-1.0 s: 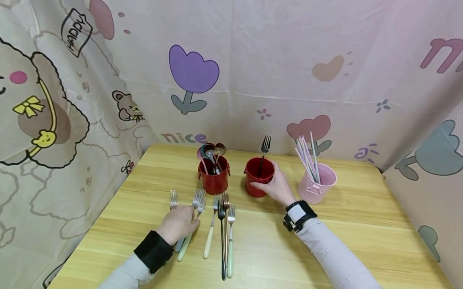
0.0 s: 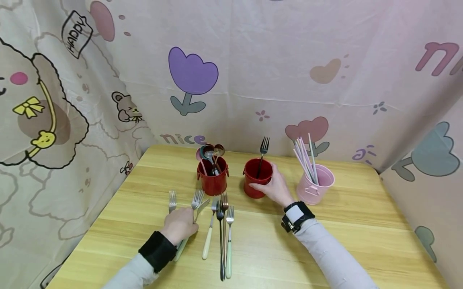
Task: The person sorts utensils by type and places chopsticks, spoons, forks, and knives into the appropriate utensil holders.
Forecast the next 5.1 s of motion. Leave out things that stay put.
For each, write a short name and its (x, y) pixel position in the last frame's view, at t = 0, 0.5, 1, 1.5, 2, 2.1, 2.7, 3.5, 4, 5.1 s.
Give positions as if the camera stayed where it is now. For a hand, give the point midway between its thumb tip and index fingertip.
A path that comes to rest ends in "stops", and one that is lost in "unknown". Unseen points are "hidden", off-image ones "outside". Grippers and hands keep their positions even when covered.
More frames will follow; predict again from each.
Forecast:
fork with pale green handle: (192, 226) (192, 219) (204, 203) (226, 179) (249, 150) (253, 148) (261, 163) (265, 165) stops
left hand: (186, 230) (188, 219) (202, 202) (224, 174) (247, 148) (251, 147) (258, 158) (245, 166) (222, 183) (205, 221)

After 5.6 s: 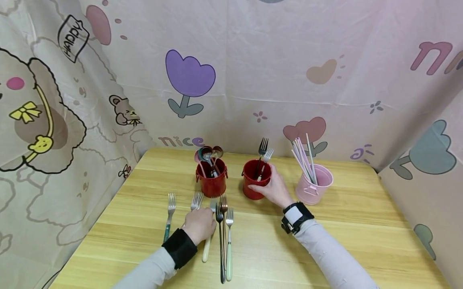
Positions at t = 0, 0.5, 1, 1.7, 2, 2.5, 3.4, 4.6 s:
fork with cream handle: (210, 231) (204, 232) (200, 227) (200, 223) (203, 217) (216, 192) (249, 156) (260, 165)
left hand: (207, 224) (203, 226) (200, 226) (198, 219) (202, 212) (214, 190) (249, 146) (254, 160)

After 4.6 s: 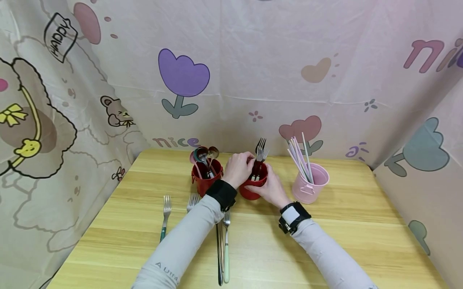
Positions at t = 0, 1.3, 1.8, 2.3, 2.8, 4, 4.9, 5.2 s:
fork with light blue handle: hidden hidden (182, 228) (182, 228) (182, 228) (180, 226) (181, 197) (194, 186)
left hand: (251, 160) (218, 181) (187, 204) (177, 223) (177, 227) (174, 225) (176, 196) (188, 187)

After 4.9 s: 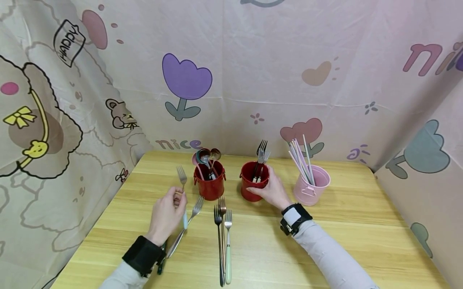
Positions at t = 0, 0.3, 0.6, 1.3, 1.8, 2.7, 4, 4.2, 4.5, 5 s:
fork with light blue handle: (184, 198) (196, 187) (210, 178) (244, 161) (254, 163) (253, 167) stops
left hand: (179, 196) (191, 187) (205, 178) (241, 152) (253, 151) (245, 167) (184, 212) (177, 219) (172, 228) (165, 229)

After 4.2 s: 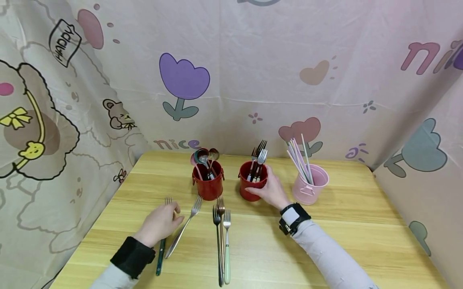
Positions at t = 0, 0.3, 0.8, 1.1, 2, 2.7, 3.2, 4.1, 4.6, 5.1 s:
fork with dark green handle: (163, 235) (163, 235) (163, 235) (164, 235) (163, 235) (162, 226) (169, 206) (212, 178) (240, 147) (253, 146)
left hand: (175, 220) (170, 228) (164, 229) (160, 232) (158, 232) (160, 221) (165, 200) (211, 166) (238, 145) (251, 144)

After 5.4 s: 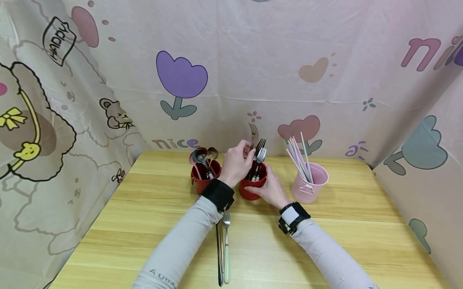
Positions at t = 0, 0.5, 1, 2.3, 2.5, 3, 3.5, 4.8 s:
left hand: (249, 150) (243, 157) (233, 164) (187, 209) (185, 215) (185, 222) (185, 224) (182, 223)

